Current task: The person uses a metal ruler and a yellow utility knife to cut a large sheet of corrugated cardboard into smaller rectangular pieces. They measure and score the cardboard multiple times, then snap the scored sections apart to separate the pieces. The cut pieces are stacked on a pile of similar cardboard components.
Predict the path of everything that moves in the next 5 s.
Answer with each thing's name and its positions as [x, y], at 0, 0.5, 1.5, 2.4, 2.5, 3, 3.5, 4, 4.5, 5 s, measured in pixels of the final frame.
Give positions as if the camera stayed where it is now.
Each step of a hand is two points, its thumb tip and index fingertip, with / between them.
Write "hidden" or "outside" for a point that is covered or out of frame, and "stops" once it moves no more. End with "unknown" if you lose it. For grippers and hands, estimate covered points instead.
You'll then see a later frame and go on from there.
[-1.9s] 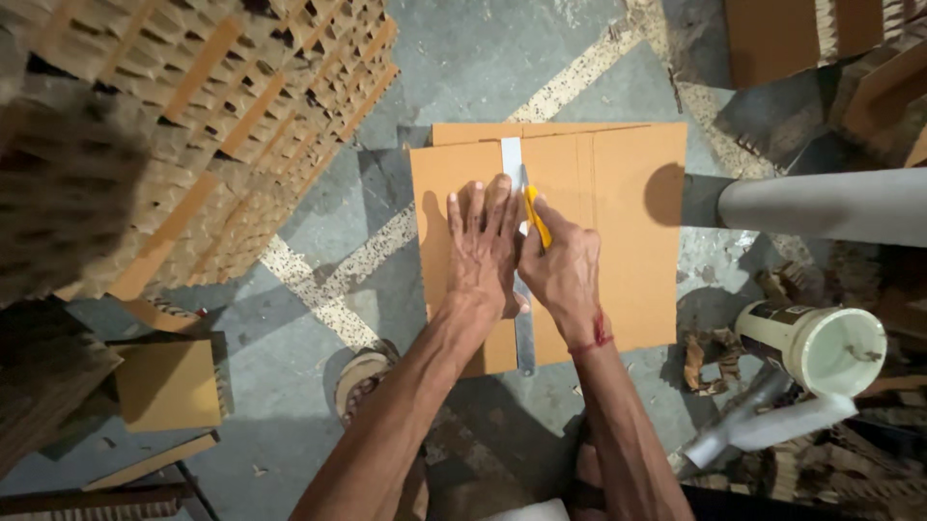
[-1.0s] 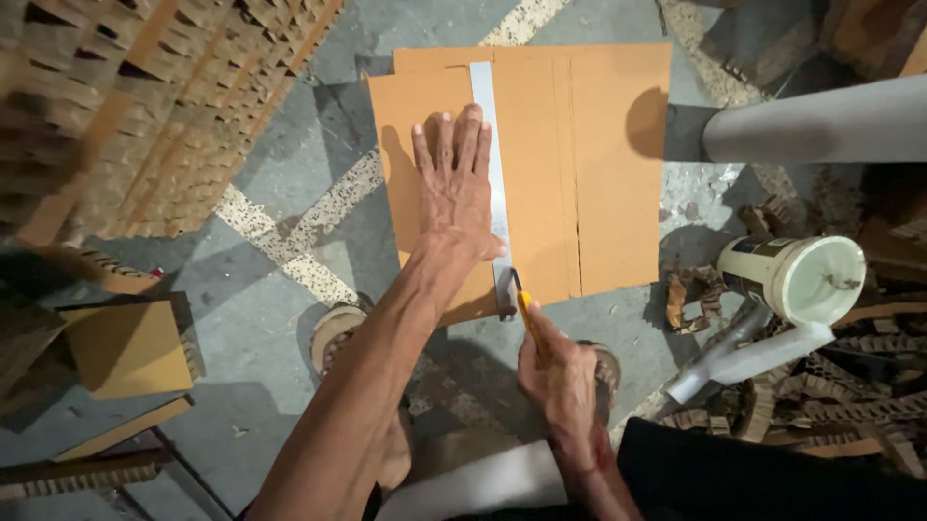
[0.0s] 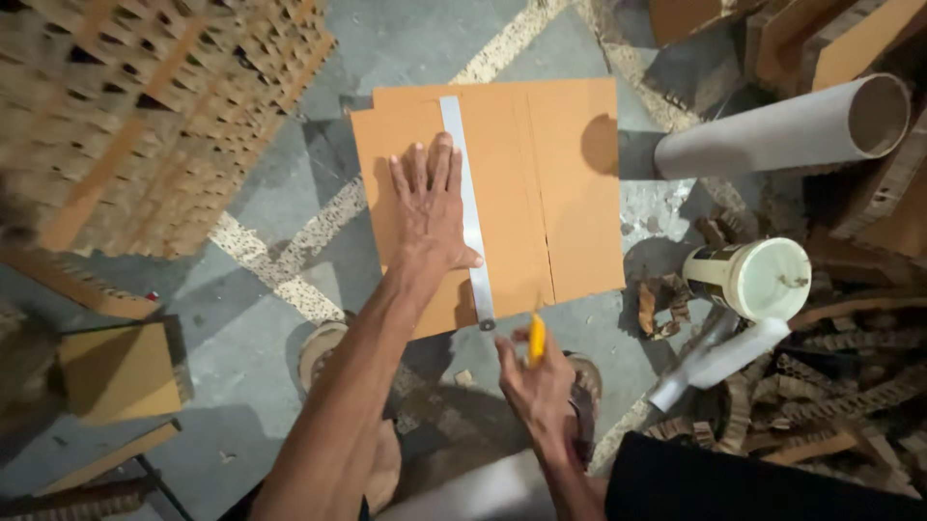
yellow utility knife: [536, 340] [580, 331] [471, 155] [493, 260] [497, 294] [507, 358] [503, 362] [499, 364] [498, 275] [450, 152]
metal ruler: [468, 213] [540, 218] [591, 201] stops
left hand: [475, 265]/[451, 146] [485, 307]/[459, 211] [472, 334]/[472, 237] [470, 335]/[468, 237] [478, 322]/[468, 237] [470, 331]/[466, 239] [479, 330]/[468, 241] [471, 331]/[462, 240] [473, 332]/[464, 238] [479, 327]/[466, 229]
right hand: [501, 340]/[522, 332] [552, 318]/[565, 325] [482, 163]/[491, 134] [503, 269]/[506, 244] [506, 299]/[506, 271] [511, 367]/[515, 340] [503, 374]/[510, 346] [499, 375]/[506, 347] [503, 269]/[523, 236] [466, 162]/[474, 130]

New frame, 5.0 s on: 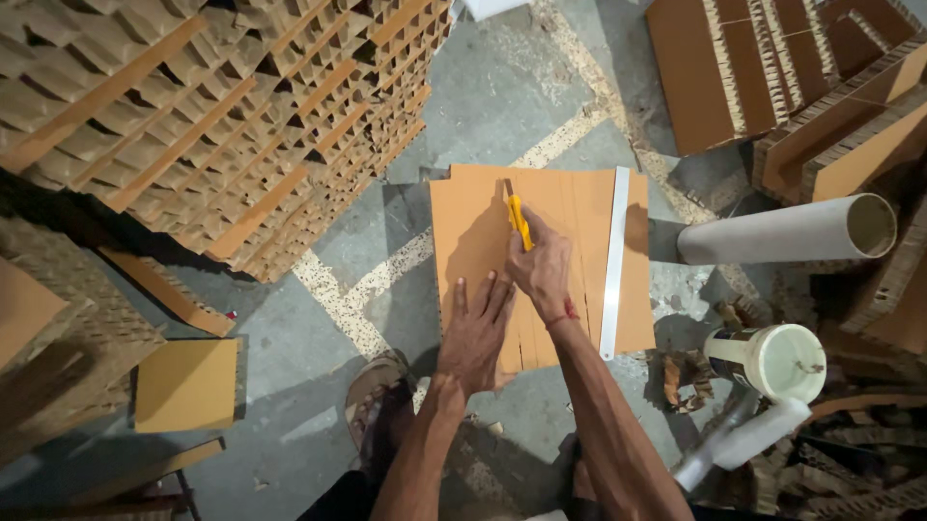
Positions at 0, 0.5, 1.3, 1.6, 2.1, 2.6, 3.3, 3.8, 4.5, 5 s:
yellow utility knife: [519, 220] [517, 207] [530, 412] [522, 421] [519, 433] [507, 478] stops
scored honeycomb cardboard sheet: [539, 271] [541, 271] [533, 282] [529, 283] [534, 288] [533, 293] [497, 310] [498, 328] [549, 340] [602, 335]
left hand: [507, 377]/[508, 287] [516, 376]/[504, 287] [506, 391]/[495, 296] [500, 404]/[502, 295] [504, 403]/[505, 297] [507, 409]/[507, 303] [503, 240]/[457, 220] [482, 254]/[440, 217] [519, 279]/[469, 253] [540, 338]/[507, 278]
right hand: [516, 231]/[524, 207] [517, 220]/[519, 198] [529, 424]/[529, 398] [512, 427]/[521, 407] [524, 443]/[535, 433] [540, 370]/[531, 375] [540, 405]/[526, 395] [570, 400]/[540, 379] [624, 407]/[596, 379] [671, 421]/[642, 385]

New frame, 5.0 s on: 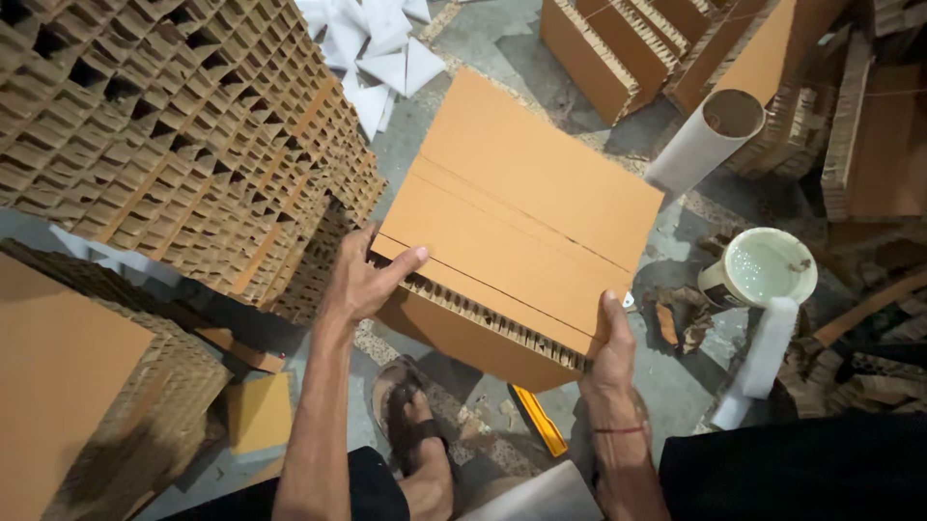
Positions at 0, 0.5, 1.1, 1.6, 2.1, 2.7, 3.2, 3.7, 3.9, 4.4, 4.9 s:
scored honeycomb cardboard sheet: [504, 246] [492, 249] [487, 275] [486, 272] [474, 291] [491, 299] [495, 284] [481, 286] [480, 277] [480, 290] [510, 304]
narrow honeycomb cardboard strip: hidden [484, 297] [494, 287] [530, 285] [542, 273] [551, 265] [545, 256] [571, 243] [584, 230] [596, 204] [704, 181]
left hand: [421, 253]/[408, 231] [415, 257]/[382, 217] [489, 265]/[464, 244] [526, 339]/[507, 325] [527, 350]/[510, 336] [540, 351]/[528, 321] [520, 345]/[512, 312] [489, 348]/[487, 315] [500, 345]/[497, 311] [467, 341]/[465, 313] [501, 362]/[504, 335]
right hand: [612, 298]/[587, 282] [612, 292]/[587, 286] [532, 314]/[543, 278] [540, 315]/[538, 268] [541, 268]/[545, 258] [567, 288]/[567, 280] [571, 306]/[574, 288] [572, 318]/[579, 290] [583, 300]/[587, 285] [579, 312]/[585, 286] [641, 288]/[640, 283]

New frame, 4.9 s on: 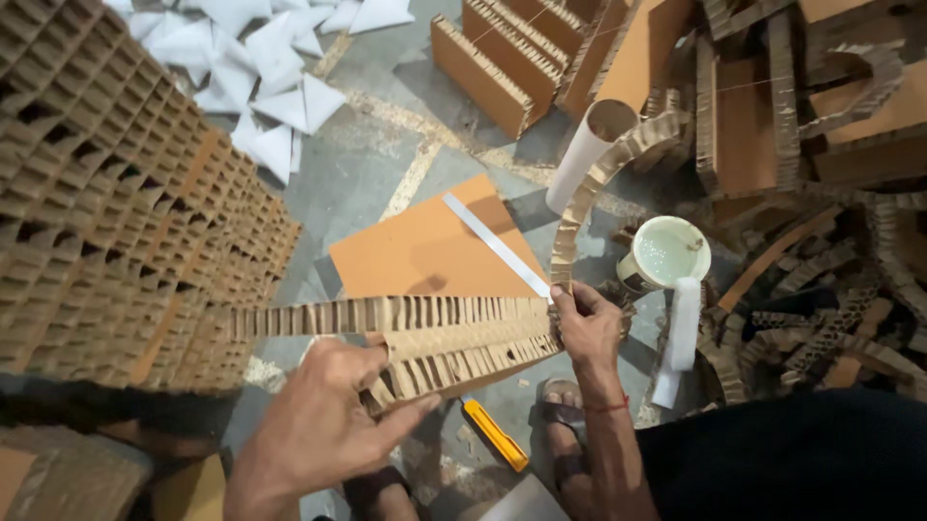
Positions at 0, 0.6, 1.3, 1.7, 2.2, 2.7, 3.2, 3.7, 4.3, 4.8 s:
scored honeycomb cardboard sheet: [427, 340] [412, 326] [414, 306] [453, 279] [461, 287] [456, 272] [461, 271] [466, 271] [426, 278] [412, 300]
left hand: [427, 400]/[427, 372] [406, 424]/[411, 382] [330, 297]/[314, 233] [385, 272]/[359, 234] [389, 293]/[362, 229] [383, 269]/[356, 261] [378, 259]/[354, 263] [385, 258]/[358, 258] [346, 252]/[327, 239] [372, 260]/[313, 191]
right hand: [558, 291]/[556, 286] [726, 284]/[728, 258] [560, 296]/[549, 281] [576, 299]/[566, 279] [576, 285]/[553, 269] [602, 291]/[577, 280] [577, 292]/[564, 291] [577, 291]/[568, 288] [526, 290]/[509, 289] [479, 316]/[498, 306]

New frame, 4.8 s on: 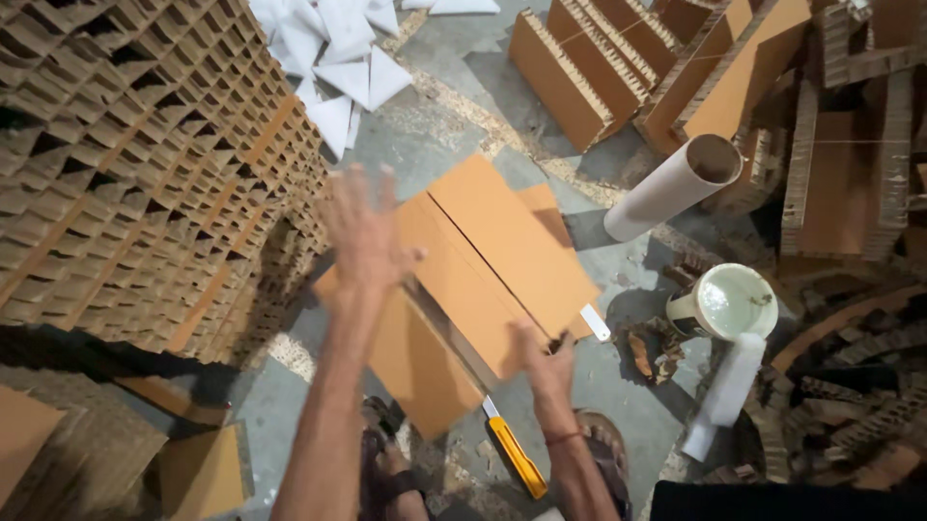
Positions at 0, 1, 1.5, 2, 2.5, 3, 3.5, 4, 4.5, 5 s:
yellow utility knife: [514, 453] [504, 264] [410, 206] [432, 222] [502, 327] [516, 375] [535, 441] stops
scored honeycomb cardboard sheet: [456, 294] [430, 274] [437, 277] [434, 276] [434, 274] [429, 281] [442, 281] [445, 270] [443, 286] [451, 258]
left hand: [432, 249]/[386, 165] [497, 357]/[452, 275] [498, 354]/[455, 270] [504, 355]/[455, 273] [495, 360]/[452, 275] [494, 364]/[450, 281] [484, 355]/[456, 285] [474, 327]/[441, 285] [404, 284]/[385, 278] [346, 252]/[301, 223]
right hand: [525, 326]/[544, 318] [525, 288]/[529, 268] [428, 214]/[422, 194] [440, 229]/[429, 213] [500, 331]/[487, 314] [516, 388]/[516, 364] [521, 334]/[524, 332] [502, 322]/[502, 323] [504, 313]/[507, 308] [545, 324]/[540, 294]

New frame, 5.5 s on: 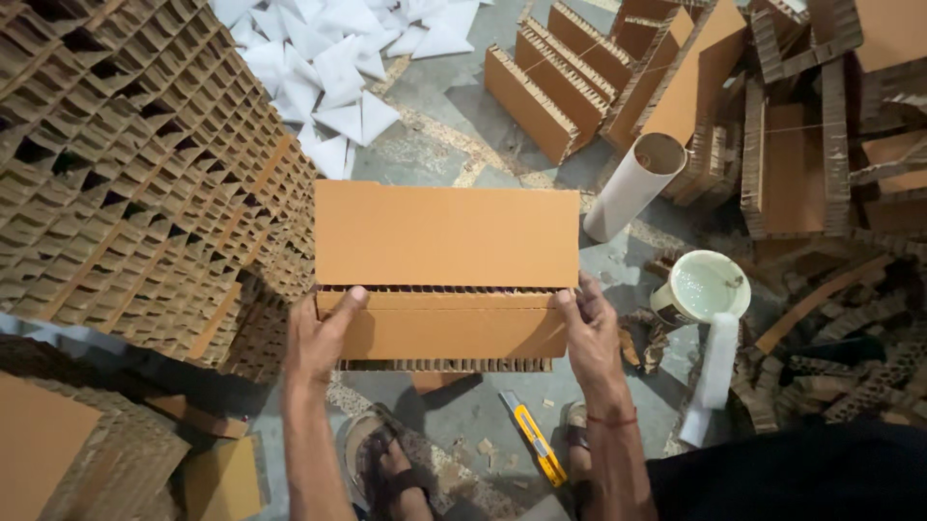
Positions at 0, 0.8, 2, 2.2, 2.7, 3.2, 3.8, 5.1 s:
scored honeycomb cardboard sheet: [446, 278] [484, 294] [455, 350] [458, 335] [456, 335] [456, 334] [463, 336] [456, 344]
narrow honeycomb cardboard strip: hidden [485, 307] [535, 320] [510, 327] [512, 307] [536, 283] [555, 251] hidden
left hand: [360, 296]/[324, 286] [419, 307]/[408, 293] [525, 402]/[514, 385] [512, 394]/[500, 373] [496, 384]/[493, 357] [493, 384]/[484, 362] [485, 380]/[478, 356] [425, 388]/[417, 356]
right hand: [561, 296]/[561, 272] [590, 290]/[640, 263] [527, 326]/[533, 300] [526, 353]/[533, 316] [533, 346]/[539, 312] [532, 334]/[535, 311] [545, 335]/[548, 309] [829, 352]/[820, 328]

